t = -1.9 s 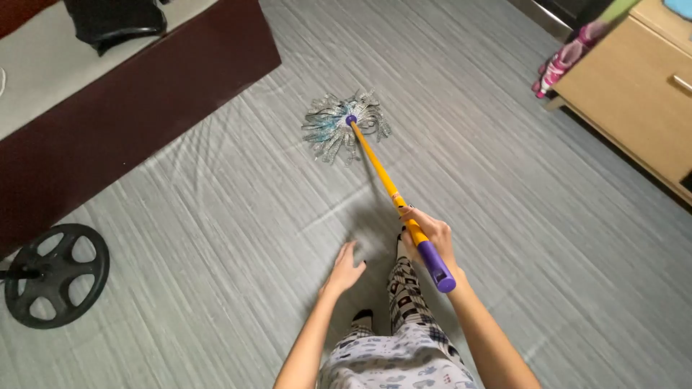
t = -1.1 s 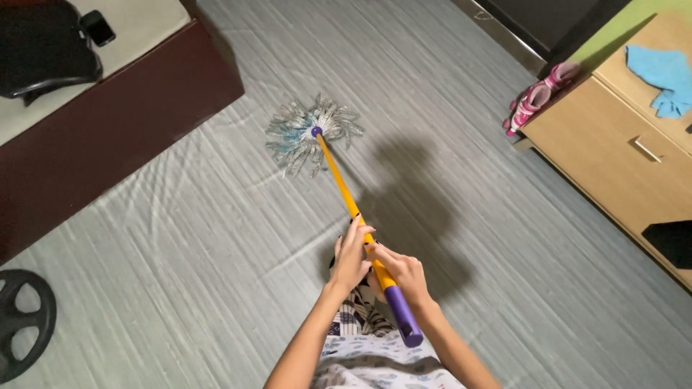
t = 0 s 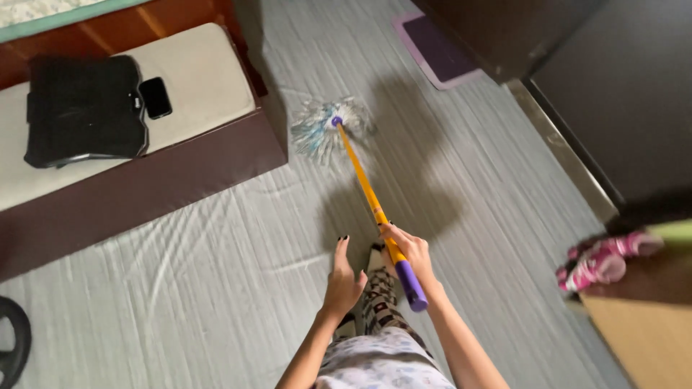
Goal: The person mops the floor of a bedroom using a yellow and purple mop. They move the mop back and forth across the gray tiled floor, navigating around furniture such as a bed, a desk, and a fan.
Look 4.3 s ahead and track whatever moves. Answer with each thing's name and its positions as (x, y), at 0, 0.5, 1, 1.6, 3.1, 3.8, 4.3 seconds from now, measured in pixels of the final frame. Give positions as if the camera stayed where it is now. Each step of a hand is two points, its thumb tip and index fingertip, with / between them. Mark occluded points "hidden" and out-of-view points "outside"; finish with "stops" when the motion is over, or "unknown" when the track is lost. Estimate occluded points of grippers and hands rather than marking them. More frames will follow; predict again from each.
yellow and purple string mop: (364, 183) (366, 65) (396, 68) outside (409, 102) (475, 19) (445, 52)
left hand: (360, 271)/(347, 235) (364, 166)/(346, 139) (413, 126)/(411, 92) (363, 66)/(367, 30) (404, 164)/(396, 158) (384, 109)/(405, 99) (374, 106)/(406, 87)
right hand: (386, 250)/(383, 238) (384, 109)/(382, 96) (426, 106)/(422, 96) (365, 30)/(364, 25) (381, 109)/(377, 112) (431, 35)/(443, 25) (394, 77)/(403, 71)

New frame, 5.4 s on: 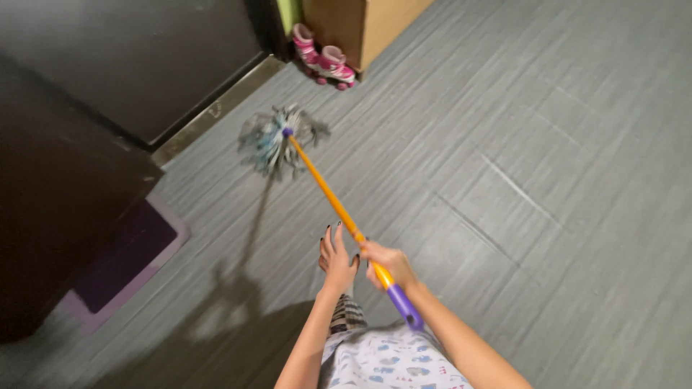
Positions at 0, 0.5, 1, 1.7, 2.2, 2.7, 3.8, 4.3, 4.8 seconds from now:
yellow and purple string mop: (330, 196) (314, 164) (387, 239) (433, 262) (398, 144) (403, 161) (574, 187) (620, 144) (691, 78)
left hand: (356, 258)/(340, 226) (345, 252)/(334, 222) (405, 286)/(412, 267) (436, 293)/(439, 289) (366, 223)/(369, 201) (362, 232)/(372, 213) (550, 227)/(558, 224) (576, 197)/(581, 188) (630, 124)/(644, 125)
right hand: (368, 266)/(362, 257) (343, 224)/(336, 215) (423, 324)/(413, 309) (444, 338)/(439, 332) (385, 197)/(385, 185) (396, 216)/(395, 203) (573, 221)/(569, 215) (636, 160)/(615, 174) (682, 84)/(673, 96)

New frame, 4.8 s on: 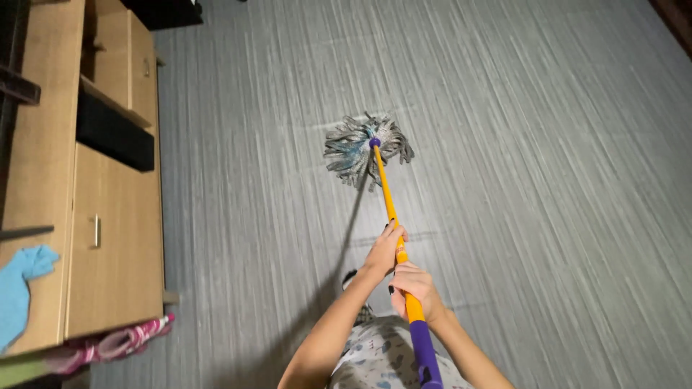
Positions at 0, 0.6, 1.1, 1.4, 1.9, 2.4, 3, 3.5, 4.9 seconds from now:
yellow and purple string mop: (390, 206) (389, 73) outside outside outside outside outside outside outside
left hand: (394, 250)/(404, 244) (409, 123)/(404, 121) (412, 28)/(403, 30) outside outside outside outside outside outside
right hand: (391, 284)/(397, 295) (384, 98)/(387, 114) outside/(398, 14) outside outside outside outside outside outside

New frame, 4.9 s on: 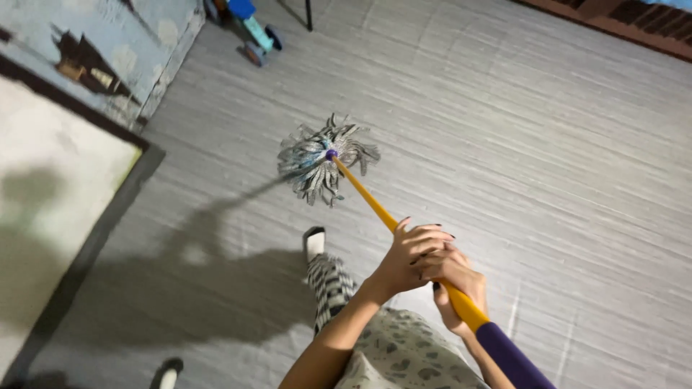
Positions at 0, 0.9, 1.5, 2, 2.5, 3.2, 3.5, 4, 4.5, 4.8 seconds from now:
yellow and purple string mop: (386, 218) (299, 72) (335, 194) (357, 190) (382, 89) (383, 150) (380, 218) (420, 254) (478, 134) (499, 79)
left hand: (443, 261)/(447, 252) (288, 183)/(282, 158) (350, 244)/(359, 221) (372, 239)/(384, 237) (337, 185)/(340, 161) (349, 216)/(355, 189) (367, 267)/(380, 231) (418, 286)/(436, 273) (450, 188)/(453, 165) (415, 167)/(421, 154)
right hand: (437, 288)/(420, 282) (299, 133)/(299, 130) (316, 260)/(312, 259) (331, 250)/(331, 255) (369, 138)/(369, 129) (361, 216)/(361, 209) (356, 279)/(356, 274) (433, 341)/(418, 326) (472, 199)/(462, 185) (471, 140)/(477, 131)

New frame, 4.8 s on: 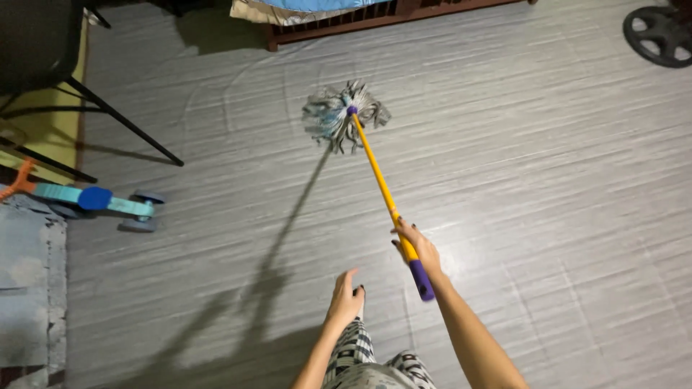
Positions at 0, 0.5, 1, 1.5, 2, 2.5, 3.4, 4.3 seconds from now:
yellow and purple string mop: (378, 175) (395, 185) (475, 263) (430, 189) (360, 83) (376, 65) (517, 141) (461, 34)
left hand: (360, 286)/(357, 268) (389, 269)/(387, 242) (531, 326)/(511, 316) (464, 248)/(458, 238) (354, 147)/(351, 124) (375, 135)/(380, 118) (536, 181)/(547, 180) (453, 103)/(459, 86)
right hand: (392, 243)/(391, 230) (401, 257)/(405, 239) (530, 351)/(527, 332) (477, 246)/(467, 243) (375, 138)/(371, 125) (390, 113)/(386, 103) (563, 177)/(555, 173) (464, 75)/(466, 61)

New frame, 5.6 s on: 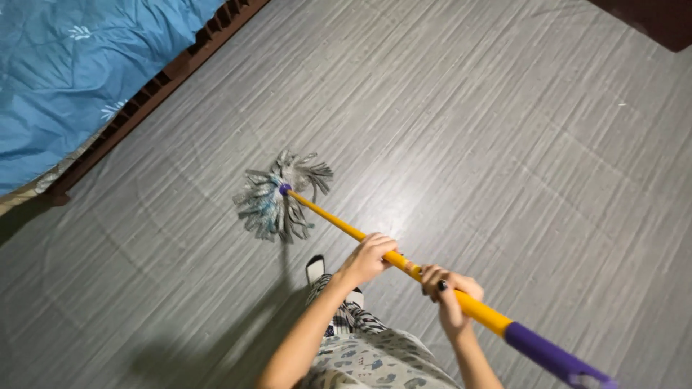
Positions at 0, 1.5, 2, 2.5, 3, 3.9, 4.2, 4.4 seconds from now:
yellow and purple string mop: (365, 240) (389, 173) (442, 174) (385, 111) (282, 34) (409, 58) (455, 68) (439, 53)
left hand: (397, 261)/(392, 258) (432, 201)/(420, 207) (478, 206)/(468, 212) (415, 146)/(416, 146) (319, 117)/(305, 80) (421, 105)/(439, 66) (470, 120)/(475, 115) (458, 107)/(459, 104)
right hand: (443, 286)/(440, 302) (416, 217)/(431, 229) (493, 208)/(495, 229) (421, 127)/(429, 148) (298, 93)/(307, 90) (436, 85)/(452, 96) (503, 73)/(509, 96) (480, 58)/(478, 77)

